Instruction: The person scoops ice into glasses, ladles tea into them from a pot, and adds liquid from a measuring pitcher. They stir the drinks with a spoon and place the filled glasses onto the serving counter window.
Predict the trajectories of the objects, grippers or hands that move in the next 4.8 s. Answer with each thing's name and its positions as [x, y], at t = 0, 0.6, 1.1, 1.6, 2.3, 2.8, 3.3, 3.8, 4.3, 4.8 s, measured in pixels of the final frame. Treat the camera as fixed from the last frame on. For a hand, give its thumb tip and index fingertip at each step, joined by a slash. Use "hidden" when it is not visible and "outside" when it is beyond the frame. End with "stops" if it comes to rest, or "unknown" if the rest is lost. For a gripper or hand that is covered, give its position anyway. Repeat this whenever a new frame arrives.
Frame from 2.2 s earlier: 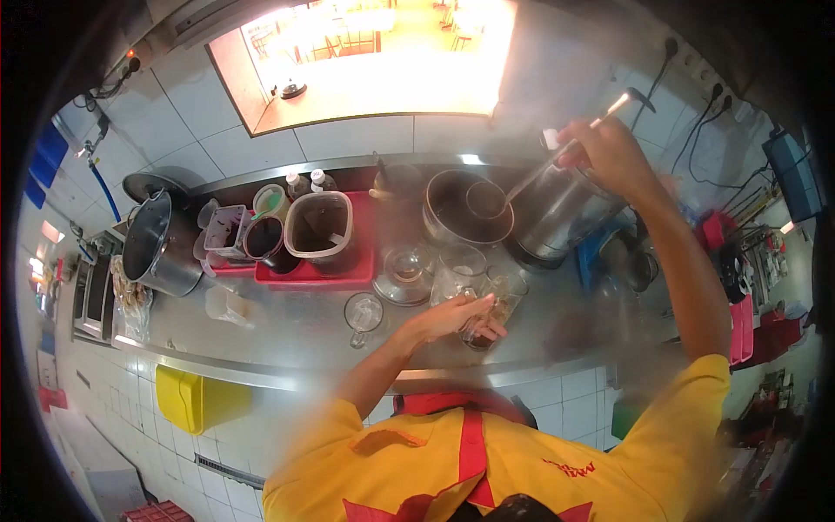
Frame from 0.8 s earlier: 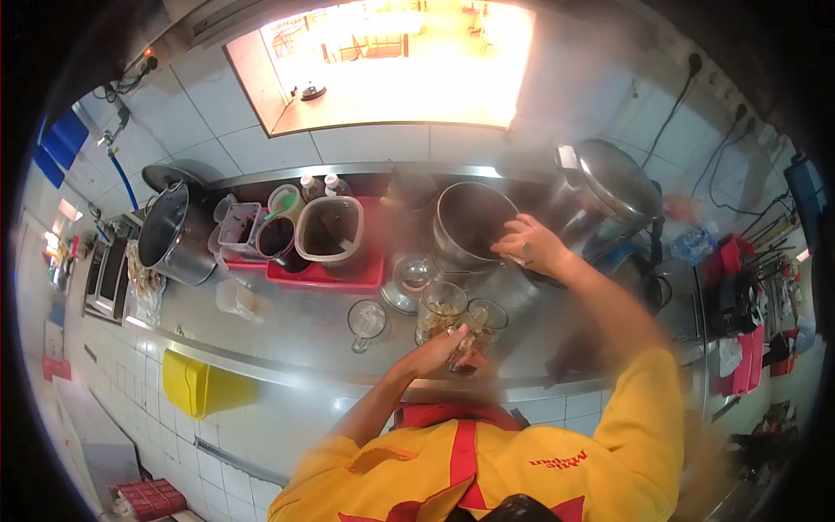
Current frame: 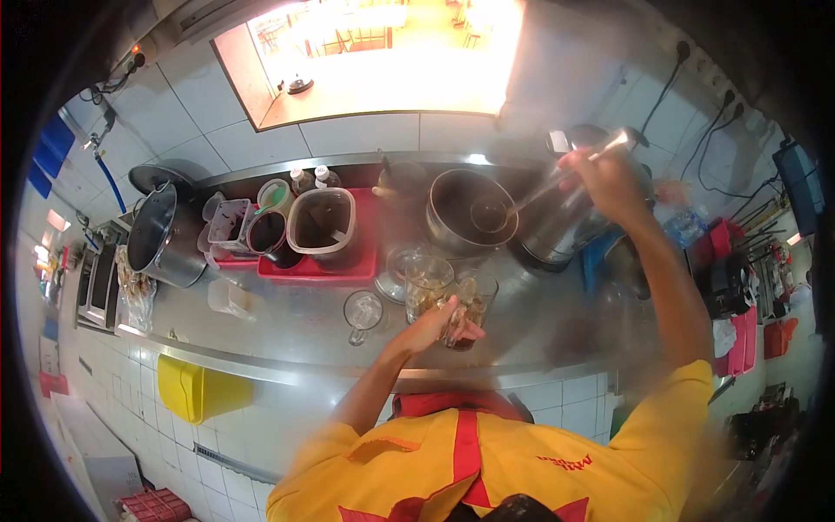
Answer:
long steel ladle: [541, 188] [561, 275] [535, 301] [489, 292] [404, 321] [498, 236] [544, 230] [527, 238] [530, 235] [530, 212]
steel tea pot: [471, 215] [471, 215] [471, 215] [471, 215] [471, 215] [471, 215] [471, 215] [493, 222] [495, 224] [482, 225]
glass mug with ice: [428, 288] [440, 282] [460, 291] [448, 311] [434, 322] stops
glass mug with ice: [472, 301] [484, 289] [499, 307] [483, 313] stops
left hand: [453, 293]/[456, 334] [464, 276]/[465, 318] [488, 294]/[483, 334] [485, 340]/[489, 348] [471, 352]/[470, 343] [421, 313]/[419, 311] [436, 208]/[426, 216] [463, 205]/[450, 209] [468, 209]/[455, 210] [450, 213]/[437, 220]
right hand: [577, 153]/[566, 172] [608, 283]/[596, 278] [570, 333]/[563, 324] [540, 289]/[526, 286] [467, 358]/[450, 354] [571, 270]/[554, 259] [565, 251]/[559, 240] [529, 245]/[525, 237] [524, 235]/[520, 232] [529, 199]/[525, 209]

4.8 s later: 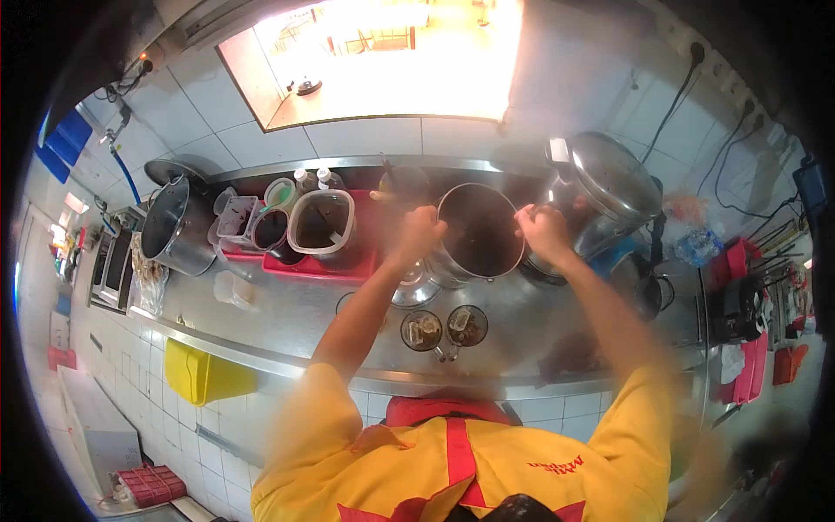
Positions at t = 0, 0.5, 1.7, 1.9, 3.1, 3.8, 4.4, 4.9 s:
long steel ladle: [524, 224] [518, 209] [379, 337] [380, 332] [527, 258] [534, 245] [534, 225] [520, 185]
steel tea pot: [475, 235] [470, 236] [446, 243] [446, 243] [475, 234] [486, 235] stops
glass mug with ice: [347, 307] [347, 307] [357, 322] [358, 318] stops
left hand: [443, 222]/[430, 227] [440, 222]/[431, 231] [333, 329]/[352, 340] [334, 328]/[352, 343] [452, 262]/[448, 242] [463, 260]/[459, 246] [455, 257]/[451, 245] [456, 263]/[454, 243]
right hand: [523, 211]/[520, 220] [543, 169]/[538, 182] [431, 368]/[413, 367] [439, 370]/[420, 372] [518, 260]/[509, 253] [520, 246]/[516, 241] [546, 201]/[540, 214] [556, 137]/[548, 150]

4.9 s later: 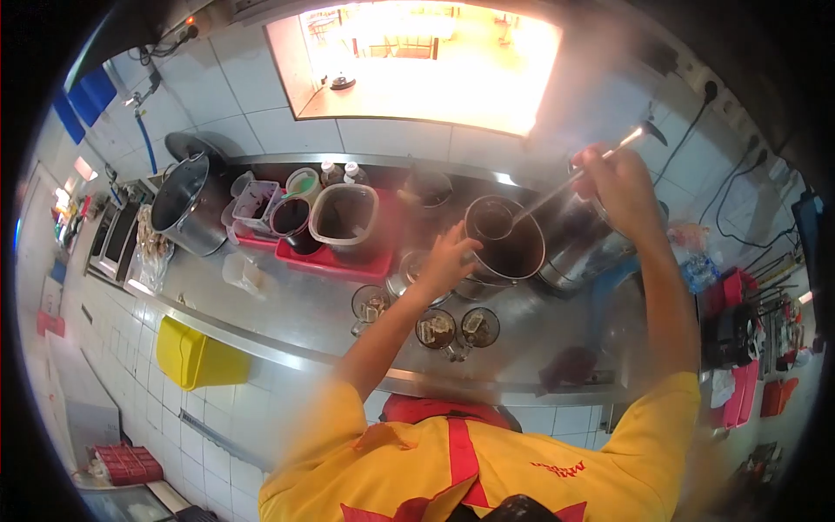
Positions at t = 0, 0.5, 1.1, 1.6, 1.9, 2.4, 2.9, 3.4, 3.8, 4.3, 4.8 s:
long steel ladle: [551, 194] [445, 238] [411, 323] [467, 285] [558, 280] [538, 304] [540, 300] [541, 291] stops
glass mug with ice: [370, 305] [370, 305] [370, 305] [370, 305] [370, 305] [370, 305] [370, 305] [370, 305] [372, 307] [318, 300] [292, 294]
left hand: [477, 265]/[477, 245] [482, 273]/[481, 248] [490, 283]/[487, 256] [489, 280]/[485, 259] [493, 275]/[487, 258] [493, 273]/[490, 259] [494, 280]/[497, 255] [391, 295]/[369, 278] [370, 325]/[364, 338] [309, 315]/[301, 332] [221, 259]/[224, 257]
right hand: [590, 154]/[581, 165] [460, 226]/[450, 232] [460, 354]/[445, 354] [519, 305]/[503, 295] [584, 328]/[578, 316] [557, 351]/[548, 340] [558, 351]/[553, 336] [531, 361]/[530, 348] [431, 351]/[429, 354] [359, 344]/[358, 345] [332, 339]/[336, 339]

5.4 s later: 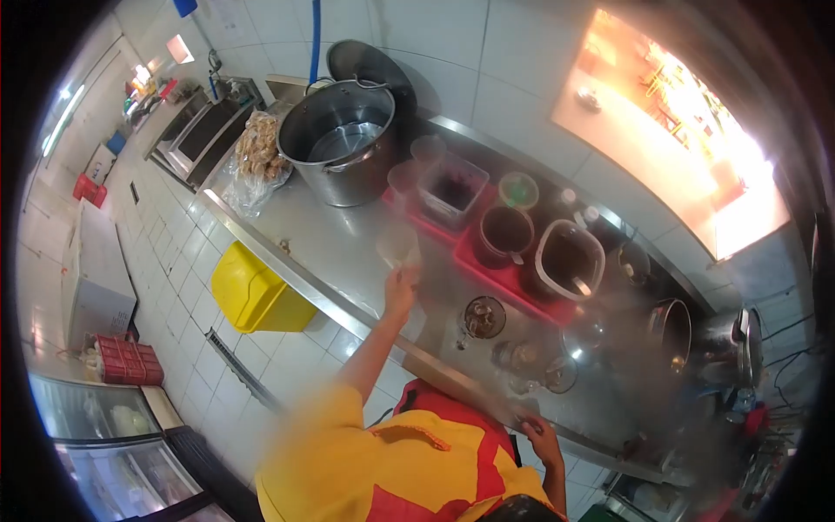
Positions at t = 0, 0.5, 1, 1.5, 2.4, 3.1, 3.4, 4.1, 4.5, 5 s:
translucent plastic measuring pitcher: [398, 247] [317, 121] [326, 110] [336, 98] [415, 299] [412, 295] [417, 295] [417, 296] [436, 300] [482, 323]
left hand: [407, 265]/[414, 265] [315, 134]/[310, 137] [342, 144]/[335, 144] [323, 105]/[331, 106] [447, 310]/[430, 319] [451, 308]/[423, 313] [457, 310]/[430, 315] [457, 309]/[432, 312] [479, 317]/[452, 322] [553, 356]/[525, 350]
right hand: [525, 424]/[526, 415] [517, 455]/[513, 462] [494, 491]/[485, 499] [534, 465]/[529, 471] [537, 463]/[533, 465] [527, 463]/[524, 465] [522, 466]/[521, 465] [525, 465]/[523, 465] [529, 467]/[525, 467] [536, 461]/[528, 467]

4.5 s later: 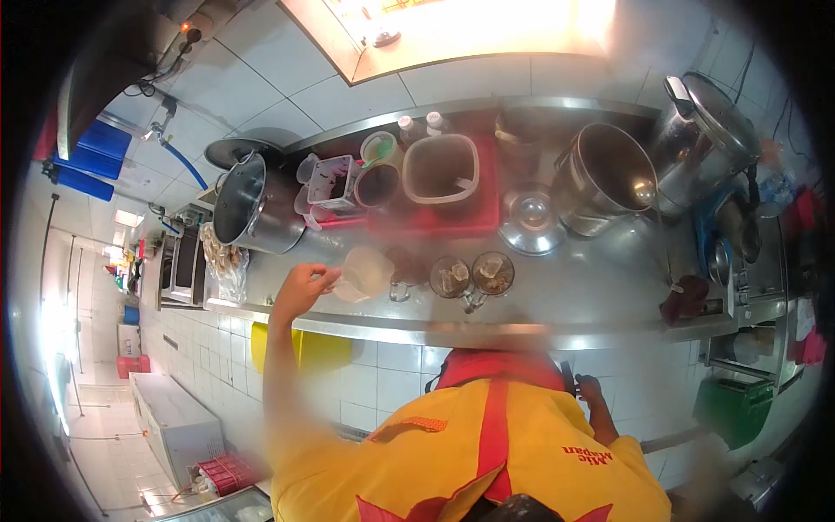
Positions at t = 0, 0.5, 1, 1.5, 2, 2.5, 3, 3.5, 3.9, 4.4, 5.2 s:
translucent plastic measuring pitcher: [364, 274] [406, 271] [431, 266] [222, 208] [258, 198] [235, 187] [310, 227] [398, 277] [399, 275] [397, 275] [420, 268]
left hand: [337, 269]/[335, 283] [413, 263]/[383, 273] [443, 272]/[418, 268] [229, 207]/[221, 212] [254, 210]/[251, 214] [219, 202]/[226, 203] [270, 234]/[278, 239] [370, 268]/[365, 277] [376, 267]/[367, 275] [374, 268]/[366, 275] [395, 260]/[383, 269]
right hand: [577, 381]/[574, 383] [579, 371]/[576, 381] [578, 376]/[575, 385] [572, 366]/[572, 371] [569, 394]/[569, 399] [568, 382]/[570, 386] [573, 358]/[576, 363] [580, 369]/[579, 378] stops

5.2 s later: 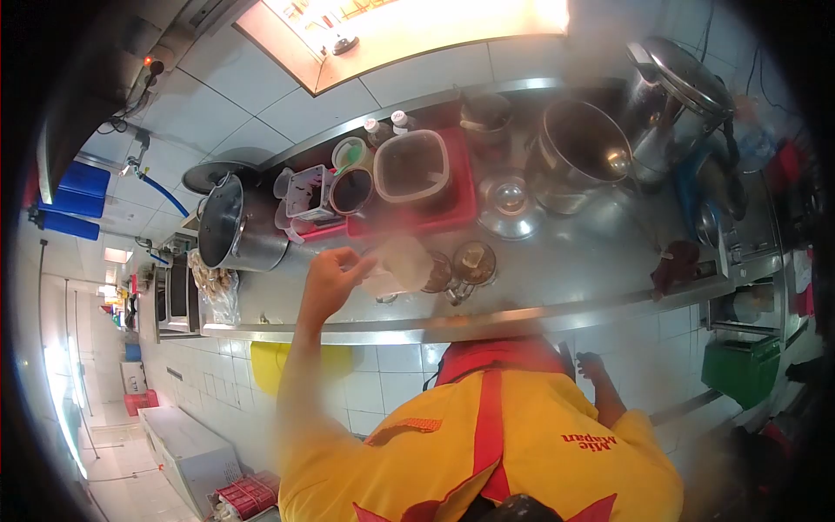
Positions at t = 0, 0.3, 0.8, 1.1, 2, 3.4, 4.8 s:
translucent plastic measuring pitcher: [398, 266] [428, 258] [443, 241] [407, 232] [238, 220] [418, 252] [258, 230]
left hand: [371, 261]/[362, 271] [423, 251]/[400, 250] [467, 263]/[445, 261] [401, 242]/[385, 238] [239, 226]/[236, 232] [391, 243]/[381, 248] [250, 252]/[255, 253]
right hand: [576, 353]/[577, 361] [579, 353]/[578, 362] [578, 355]/[576, 365] [573, 348]/[573, 358] [555, 376]/[558, 380] [580, 370]/[577, 380] [553, 363]/[563, 371]

